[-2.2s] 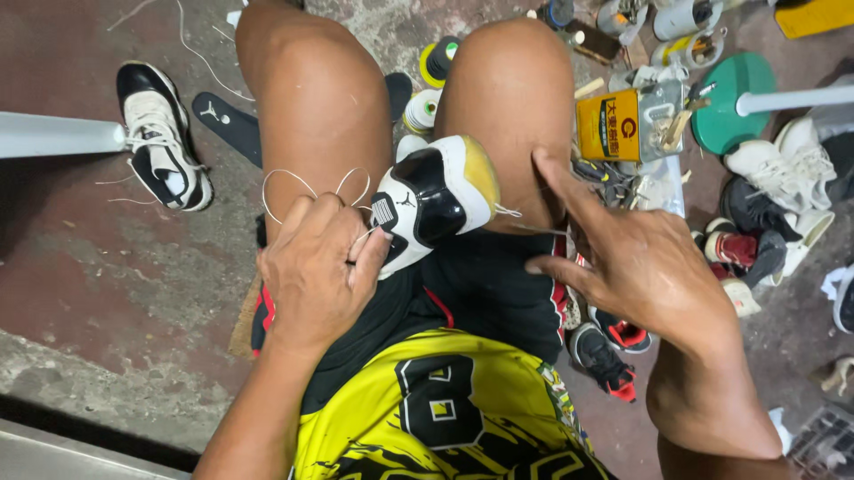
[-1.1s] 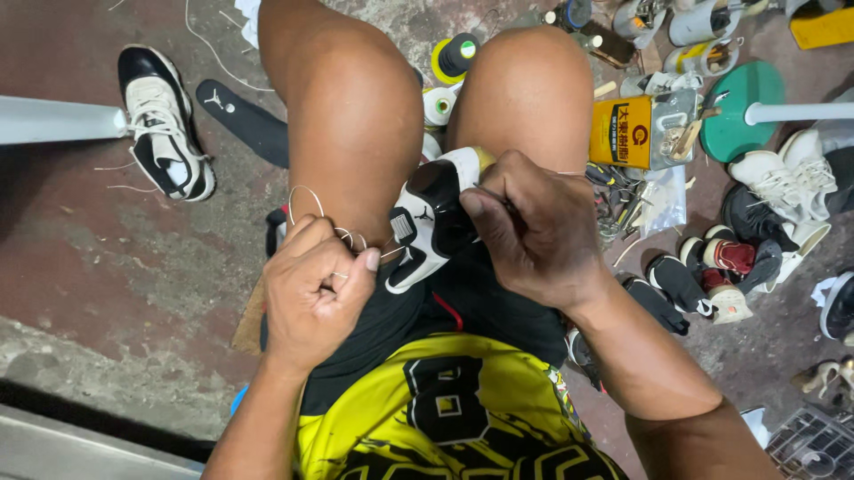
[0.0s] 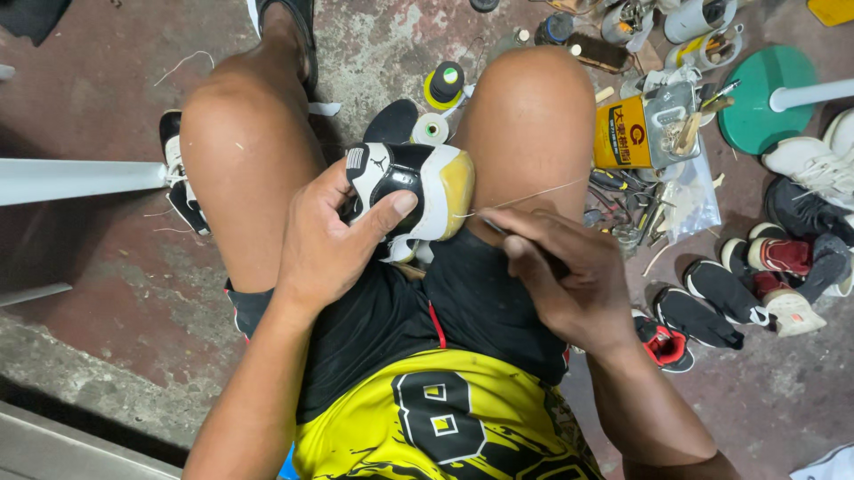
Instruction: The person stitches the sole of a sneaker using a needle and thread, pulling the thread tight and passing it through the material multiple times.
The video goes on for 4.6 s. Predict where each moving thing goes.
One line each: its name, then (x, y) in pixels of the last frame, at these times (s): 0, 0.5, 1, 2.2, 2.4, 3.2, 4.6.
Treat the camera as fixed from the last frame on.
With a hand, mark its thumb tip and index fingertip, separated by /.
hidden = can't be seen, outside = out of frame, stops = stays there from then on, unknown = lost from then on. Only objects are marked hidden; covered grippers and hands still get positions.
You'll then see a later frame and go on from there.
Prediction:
black and white sneaker with yellowish sole: (411, 193) (411, 201) (414, 200) (418, 189) (411, 194) (452, 213) (437, 214)
wooden-handled stitching awl: (496, 227) (477, 232) (471, 228) hidden hidden (572, 227) hidden
white stitching thread: (523, 200) (523, 200) (523, 200) hidden hidden (245, 249) hidden
left hand: (410, 199)/(399, 178) (414, 211)/(402, 187) (423, 222)/(402, 192) (433, 218)/(411, 199) (425, 228)/(399, 207) (323, 263)/(328, 244) (422, 247)/(434, 238)
right hand: (507, 242)/(494, 210) (505, 256)/(477, 217) (512, 256)/(483, 225) (482, 217)/(488, 210) (477, 220)/(486, 207) (547, 227)/(549, 221) (504, 245)/(511, 236)

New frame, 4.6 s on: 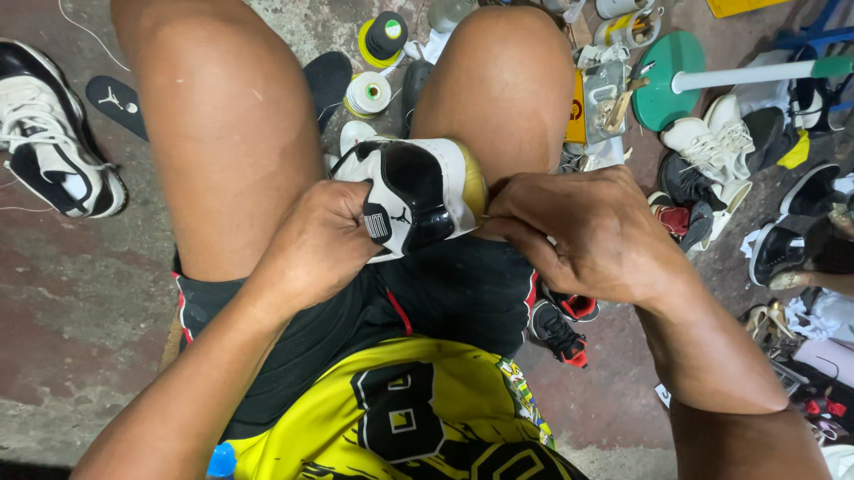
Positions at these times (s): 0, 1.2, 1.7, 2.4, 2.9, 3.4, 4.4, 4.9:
black and white sneaker with yellowish sole: (411, 193) (406, 203) (397, 204) (397, 204) (446, 214) (461, 205) (393, 206) (393, 206)
wooden-handled stitching awl: hidden (539, 207) (528, 230) (511, 265) (568, 239) (576, 221) (597, 246) hidden
white stitching thread: hidden (510, 203) (483, 216) (469, 230) (494, 239) (518, 230) (498, 262) (489, 205)
left hand: (395, 230)/(409, 221) (386, 224)/(398, 227) (314, 247)/(307, 215) (456, 232)/(455, 222) (444, 203)/(451, 166) (435, 218)/(452, 176) (512, 288)/(521, 171) (511, 299)/(494, 157)
right hand: (497, 229)/(503, 220) (501, 231)/(580, 222) (520, 233)/(589, 238) (466, 293)/(476, 236) (519, 252)/(530, 246) (524, 222)/(531, 223) (522, 251)/(533, 237) (672, 152)/(674, 143)

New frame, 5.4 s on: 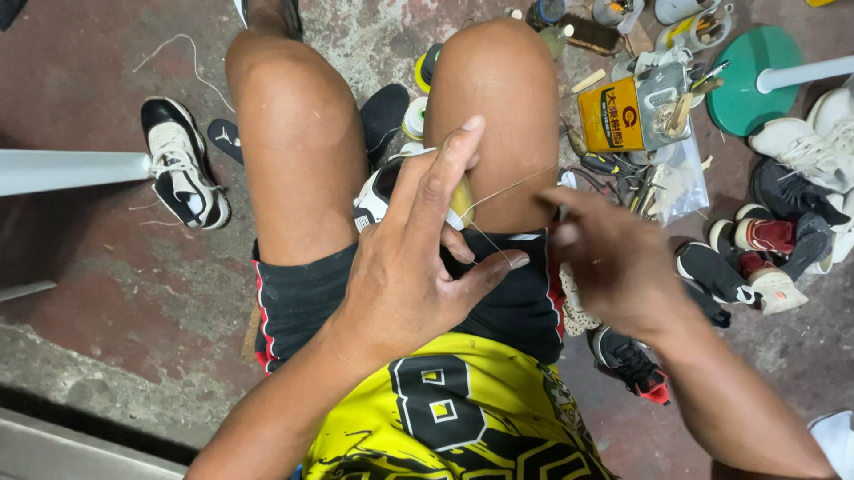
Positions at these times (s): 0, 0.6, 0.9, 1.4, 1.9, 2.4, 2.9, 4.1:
black and white sneaker with yellowish sole: (394, 189) (414, 196) (447, 191) (455, 194) (437, 187) (432, 187) (428, 185) (428, 181)
wooden-handled stitching awl: hidden (511, 215) (572, 205) (574, 207) (576, 190) (544, 205) (541, 194) (542, 211)
white stitching thread: (491, 203) (484, 202) (550, 210) (413, 203) (558, 200) (309, 221) (321, 203) (518, 193)
left hand: (516, 267)/(467, 120) (371, 229)/(378, 211) (430, 246)/(429, 230) (392, 229)/(387, 233) (440, 226)/(436, 217) (232, 212)/(217, 271) (265, 227)/(281, 227) (397, 213)/(389, 214)
right hand: (577, 224)/(564, 189) (467, 248)/(473, 155) (492, 246)/(520, 148) (504, 246)/(542, 163) (517, 228)/(552, 149) (478, 229)/(511, 150) (484, 227)/(514, 151) (500, 226)/(521, 182)

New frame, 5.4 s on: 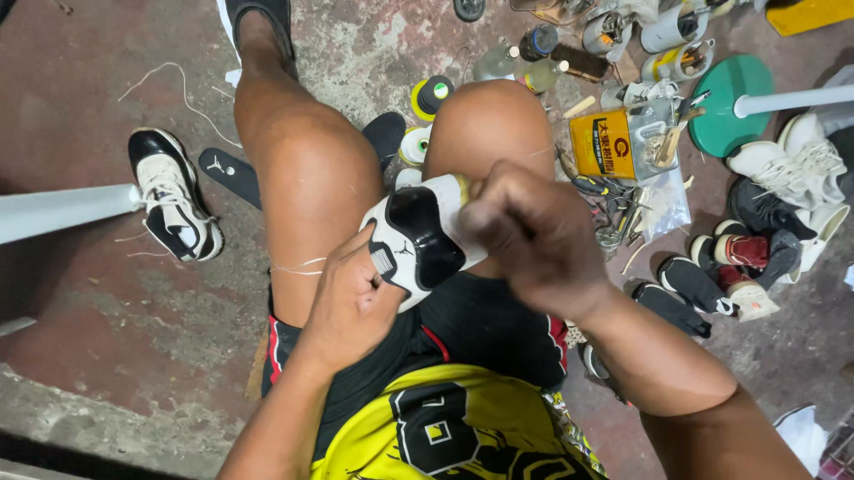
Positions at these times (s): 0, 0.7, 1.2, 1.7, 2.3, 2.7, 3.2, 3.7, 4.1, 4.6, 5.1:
black and white sneaker with yellowish sole: (420, 236) (409, 229) (416, 231) (418, 227) (431, 221) (430, 235) (433, 231) (437, 231) (452, 226) (429, 234) (439, 226)
wooden-handled stitching awl: hidden (560, 258) (490, 252) (498, 252) (509, 253) (515, 254) (542, 244) (569, 234) (588, 230) (548, 248) hidden
white stitching thread: (300, 267) (517, 189) (517, 189) (517, 189) (517, 189) (517, 189) (517, 189) (241, 288) (274, 269) (524, 192) (537, 183)
left hand: (406, 277)/(407, 267) (394, 229)/(411, 231) (407, 240)/(417, 231) (420, 245)/(420, 244) (450, 251)/(421, 255) (441, 266)/(432, 261) (445, 259)/(431, 274) (161, 303)/(145, 299) (369, 294)/(349, 274) (395, 257)/(404, 251) (419, 257)/(428, 262)
right hand: (478, 211)/(494, 231) (551, 258)/(537, 232) (512, 274)/(489, 242) (524, 272)/(493, 244) (525, 275)/(505, 255) (534, 268)/(531, 257) (500, 252)/(501, 243) (537, 232)/(542, 227) (552, 223)/(556, 219) (516, 237)/(517, 234) (525, 260)/(510, 248)

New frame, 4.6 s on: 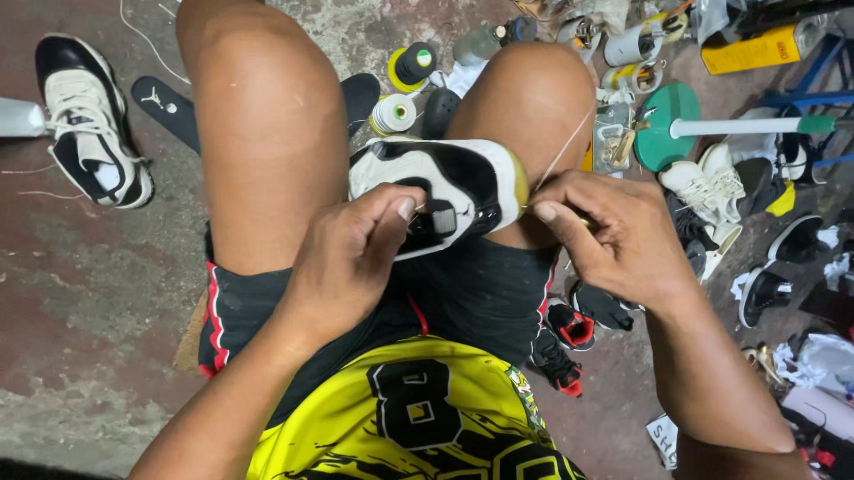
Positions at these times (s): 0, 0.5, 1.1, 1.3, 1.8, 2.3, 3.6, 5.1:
black and white sneaker with yellowish sole: (440, 193) (447, 188) (441, 183) (444, 187) (457, 197) (456, 197) (494, 181) (494, 181)
white stitching thread: (560, 153) (559, 153) (552, 148) (558, 148) (556, 170) (553, 169) (530, 210) (493, 208)
left hand: (405, 211)/(412, 207) (419, 220)/(428, 226) (411, 227)/(424, 224) (406, 221)/(404, 226) (424, 223)/(418, 244) (431, 221)/(441, 235) (509, 227)/(517, 212) (533, 267)/(543, 117)
right hand: (535, 203)/(535, 201) (540, 228)/(529, 214) (518, 229)/(523, 218) (536, 231)/(540, 224) (518, 228)/(587, 226) (518, 229)/(591, 223) (511, 280)/(533, 225) (701, 203)/(704, 190)

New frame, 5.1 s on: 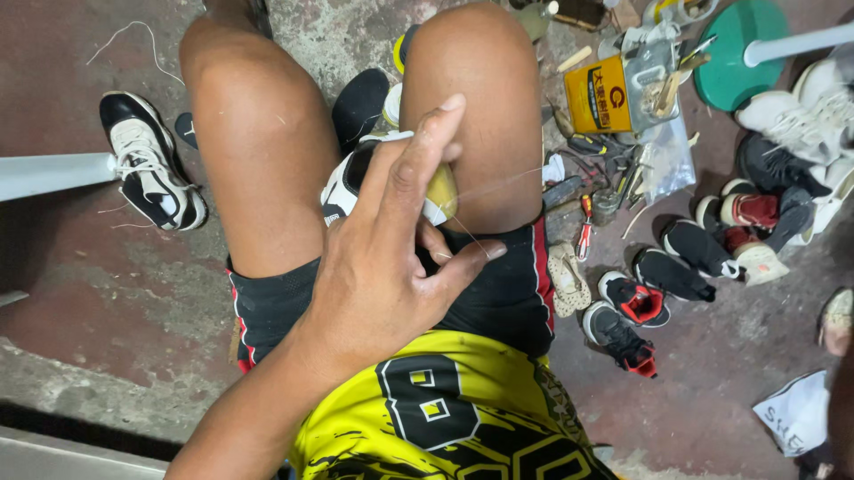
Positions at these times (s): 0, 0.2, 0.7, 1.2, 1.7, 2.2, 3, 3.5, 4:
black and white sneaker with yellowish sole: (380, 180) (380, 180) (380, 180) (464, 201) (441, 204) (412, 216) (419, 201) (420, 199) (407, 207)
wooden-handled stitching awl: hidden hidden (531, 206) (550, 208) (553, 218) (546, 212) (537, 226) (537, 225) (550, 216)
white stitching thread: (487, 189) (489, 189) (479, 206) (543, 202) (378, 252) (273, 221) (262, 212) (265, 226) (257, 217)
left hand: (493, 256)/(445, 101) (502, 250)/(450, 88) (316, 219)/(324, 206) (423, 247)/(411, 238) (381, 251)/(313, 287) (146, 214)/(135, 241) (380, 215)/(382, 206) (382, 222)/(358, 230) (379, 232)/(370, 231)
right hand: (761, 142)/(766, 126) (616, 192)/(613, 159) (498, 235)/(493, 156) (484, 250)/(507, 163) (479, 255)/(497, 175) (478, 252)/(495, 170) (496, 268)/(523, 153) (504, 245)/(526, 214) (517, 218)/(524, 236)

